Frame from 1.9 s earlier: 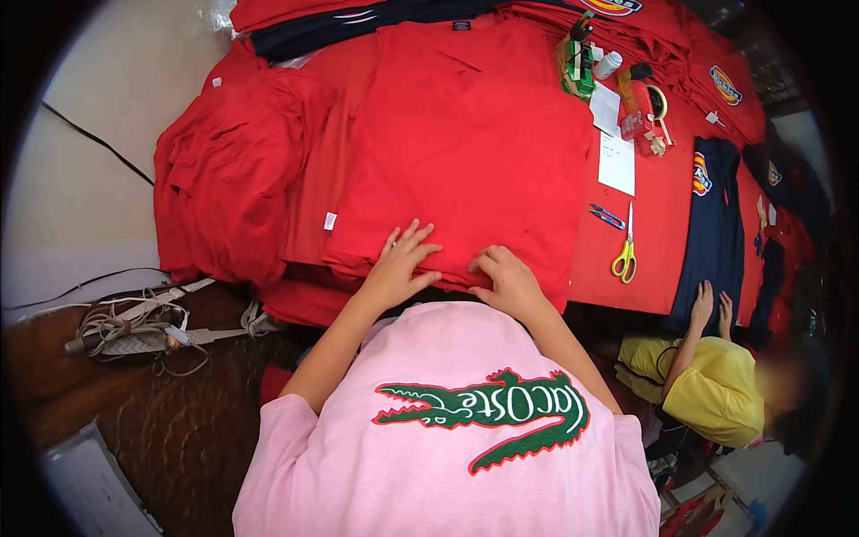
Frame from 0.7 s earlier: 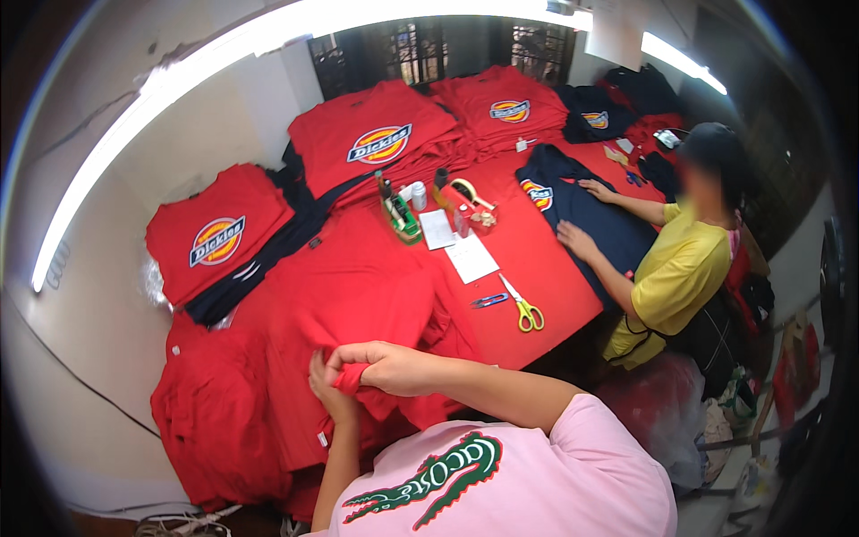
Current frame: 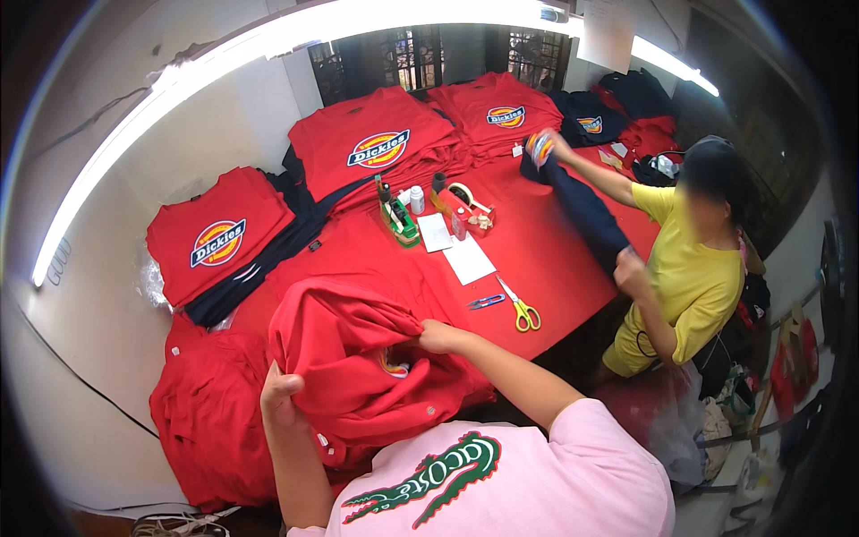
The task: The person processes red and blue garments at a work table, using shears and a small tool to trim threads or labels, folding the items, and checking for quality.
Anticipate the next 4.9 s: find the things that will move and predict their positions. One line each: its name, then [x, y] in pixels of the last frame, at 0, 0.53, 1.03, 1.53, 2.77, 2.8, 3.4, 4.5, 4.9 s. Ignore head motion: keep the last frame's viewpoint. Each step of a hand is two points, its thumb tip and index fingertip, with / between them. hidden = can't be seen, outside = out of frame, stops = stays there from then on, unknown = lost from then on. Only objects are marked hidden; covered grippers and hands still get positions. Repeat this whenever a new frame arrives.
red sleeveless Dickies shirt: [356, 356] [375, 429] [446, 399] [462, 404] [328, 304] [332, 306] [348, 337] [365, 354] [358, 357]
left hand: [300, 376]/[306, 336] [361, 423]/[367, 415] [263, 428]/[258, 434] [228, 465]/[229, 448] [265, 440]/[245, 436] [283, 440]/[266, 436] [316, 435]/[313, 418] [325, 475]/[320, 475] [313, 454]/[306, 452]
right hand: [402, 349]/[400, 335] [433, 441]/[366, 422] [590, 330]/[583, 308] [629, 314]/[603, 314] [522, 274]/[514, 259] [511, 301]/[506, 288] [479, 355]/[480, 338] [516, 360]/[515, 359] [492, 356]/[494, 348]

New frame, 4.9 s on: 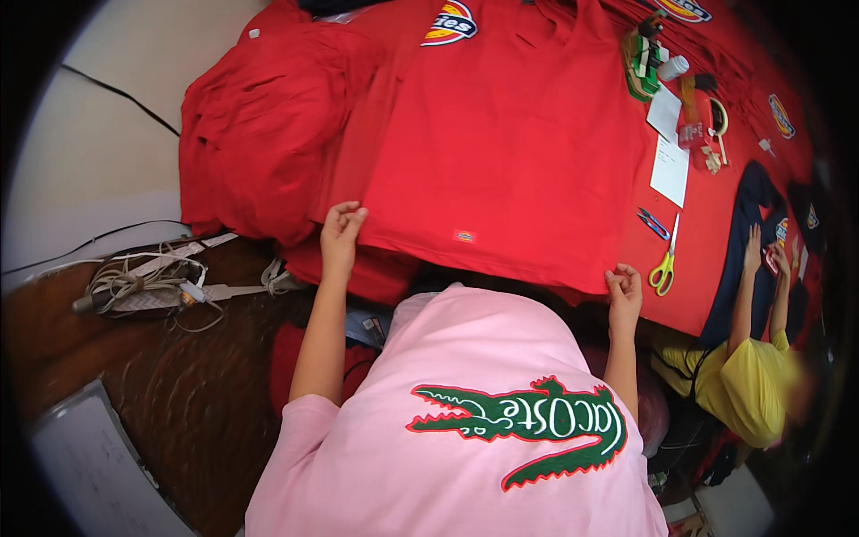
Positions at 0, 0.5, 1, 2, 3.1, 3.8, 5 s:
red sleeveless Dickies shirt: [499, 148] [502, 168] [508, 157] [520, 163] [532, 154] [519, 162] [518, 160]
blue thread snips: [654, 224] [654, 224] [654, 224] [654, 224] [566, 161] [560, 164] [643, 224]
left hand: [363, 213]/[357, 204] [352, 264]/[343, 253] [483, 179]/[472, 132] [491, 138]/[485, 96] [534, 155]/[526, 143] [513, 155]/[513, 146] [367, 227]/[358, 225]
right hand: [611, 274]/[618, 268] [599, 321]/[603, 323] [532, 202]/[550, 166] [613, 179]/[624, 149] [547, 169]/[552, 169] [542, 170]/[547, 172] [631, 227]/[650, 217]

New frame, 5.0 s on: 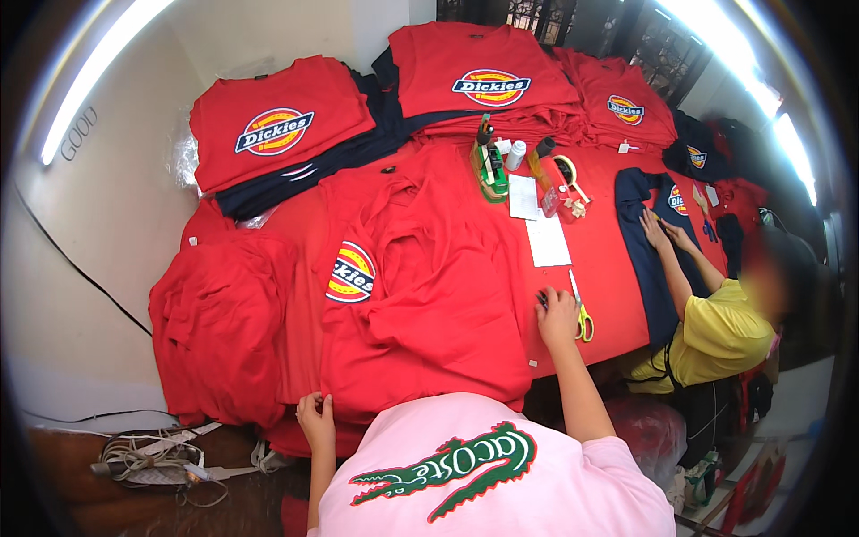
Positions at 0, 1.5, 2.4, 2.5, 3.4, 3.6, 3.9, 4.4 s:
red sleeveless Dickies shirt: [427, 302] [578, 463] [533, 294] [525, 230] [413, 301] [417, 304] [420, 302] [422, 312]
left hand: [328, 398]/[320, 398] [492, 464]/[501, 427] [211, 327]/[187, 289] [170, 346]/[90, 345] [329, 394]/[321, 383] [330, 378]/[318, 363] [325, 352]/[320, 348] [317, 376]/[315, 385]
right hand: [538, 306]/[549, 288] [695, 475]/[682, 475] [688, 191]/[681, 172] [736, 177]/[724, 148] [517, 351]/[512, 340] [538, 367]/[535, 366] [536, 343]/[538, 343] [541, 367]/[547, 369]

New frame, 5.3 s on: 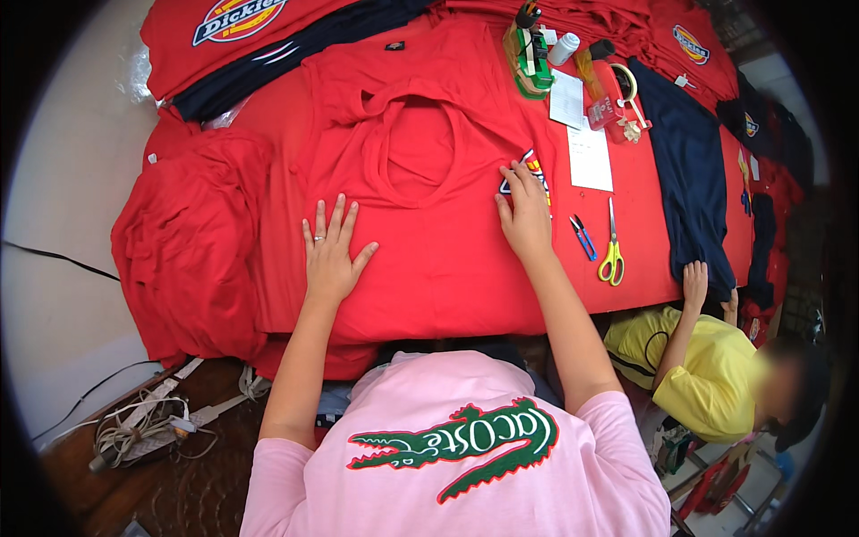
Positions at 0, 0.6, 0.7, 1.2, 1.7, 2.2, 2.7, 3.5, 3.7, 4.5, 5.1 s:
red sleeveless Dickies shirt: [429, 235] [421, 239] [425, 235] [424, 230] [427, 240] [429, 225] [421, 202] [429, 225] [438, 216] [413, 241] [397, 268]
left hand: [373, 244]/[353, 203] [369, 242]/[354, 203] [369, 242]/[354, 203] [366, 244]/[353, 205] [370, 245]/[356, 208] [366, 175]/[354, 138] [363, 85]/[365, 94] [378, 126]/[379, 120] [410, 200]/[409, 188] [331, 335]/[322, 332] [321, 333]/[311, 331]
right hand: [498, 197]/[503, 172] [471, 194]/[476, 194] [524, 177]/[525, 181] [460, 247]/[446, 235] [513, 198]/[514, 162] [513, 161]/[512, 133] [495, 75]/[490, 70] [525, 94]/[521, 88] [557, 161]/[553, 156] [448, 241]/[434, 235] [476, 243]/[464, 226]

